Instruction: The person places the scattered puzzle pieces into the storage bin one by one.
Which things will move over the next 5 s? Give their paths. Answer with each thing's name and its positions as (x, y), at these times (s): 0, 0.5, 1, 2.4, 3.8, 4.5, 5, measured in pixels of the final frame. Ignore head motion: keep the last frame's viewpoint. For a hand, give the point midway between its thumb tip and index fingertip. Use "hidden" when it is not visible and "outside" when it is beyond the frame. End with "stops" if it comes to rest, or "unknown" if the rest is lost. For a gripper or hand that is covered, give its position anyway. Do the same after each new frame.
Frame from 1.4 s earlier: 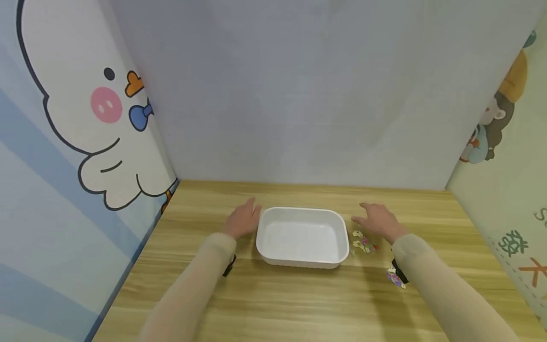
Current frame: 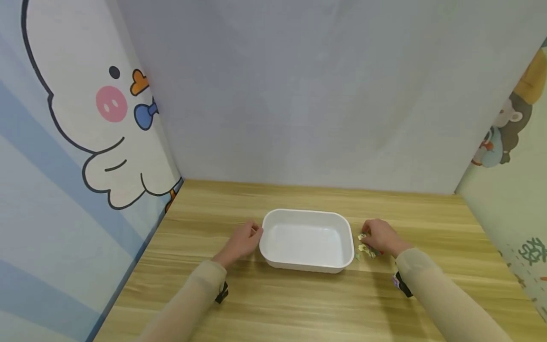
pale yellow puzzle piece: (362, 237) (363, 237) (362, 236) (362, 226) (330, 211) (317, 213) (304, 216)
right hand: (353, 234) (354, 234) (353, 233) (355, 220) (325, 206) (314, 207) (301, 211)

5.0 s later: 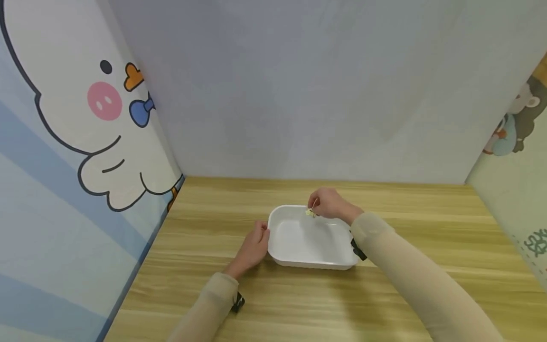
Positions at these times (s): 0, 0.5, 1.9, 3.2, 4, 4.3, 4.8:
pale yellow puzzle piece: (310, 213) (299, 219) (288, 229) stops
right hand: (306, 208) (296, 212) (284, 222) (282, 224) (294, 210) (309, 201) (341, 196)

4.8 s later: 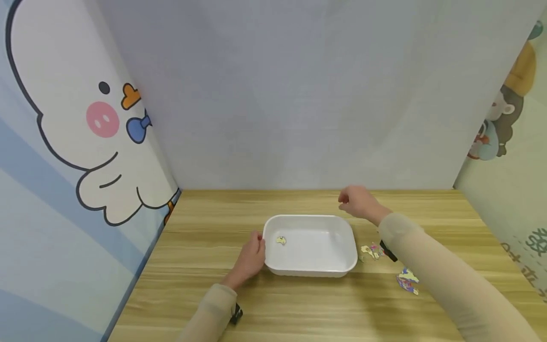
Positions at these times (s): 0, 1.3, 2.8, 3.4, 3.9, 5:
red and teal puzzle piece: (382, 252) (382, 252) (383, 251) (384, 250) (383, 248) (381, 238)
right hand: (333, 203) (370, 236) (374, 248) (375, 248) (372, 245) (371, 233)

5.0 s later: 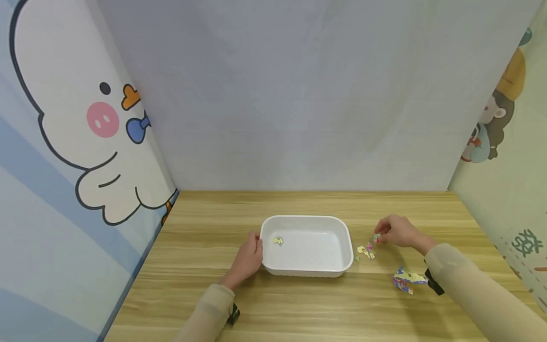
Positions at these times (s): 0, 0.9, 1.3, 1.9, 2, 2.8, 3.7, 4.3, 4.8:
red and teal puzzle piece: (378, 238) (360, 223) (351, 221) (330, 221) (323, 222) (309, 228) (296, 235) (289, 239) (288, 239)
right hand: (368, 234) (351, 218) (343, 216) (323, 216) (318, 217) (303, 222) (290, 229) (285, 233) (284, 233)

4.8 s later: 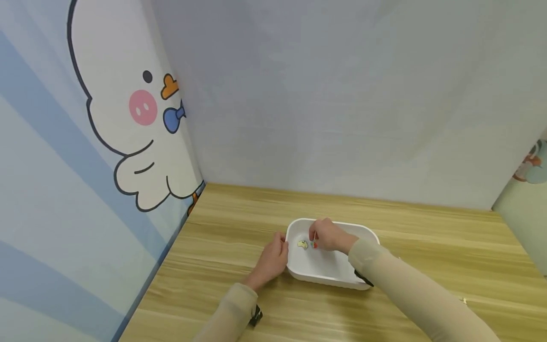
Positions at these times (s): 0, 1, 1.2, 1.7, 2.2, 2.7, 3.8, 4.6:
right hand: (310, 238) (308, 240) (308, 240) (307, 240) (312, 236) (323, 234) (364, 224) (384, 242)

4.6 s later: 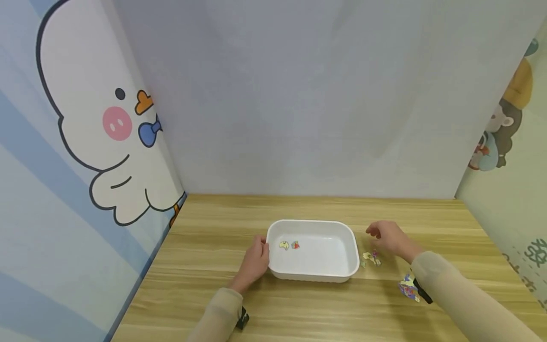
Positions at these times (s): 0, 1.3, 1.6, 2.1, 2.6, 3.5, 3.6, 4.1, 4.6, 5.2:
pink and purple puzzle piece: (375, 254) (374, 253) (373, 253) (374, 252) (375, 251) (371, 247) (371, 246) (368, 238) (363, 233) (353, 230)
right hand: (359, 234) (363, 247) (363, 248) (364, 247) (363, 247) (362, 240) (362, 239) (359, 230) (354, 225) (345, 222)

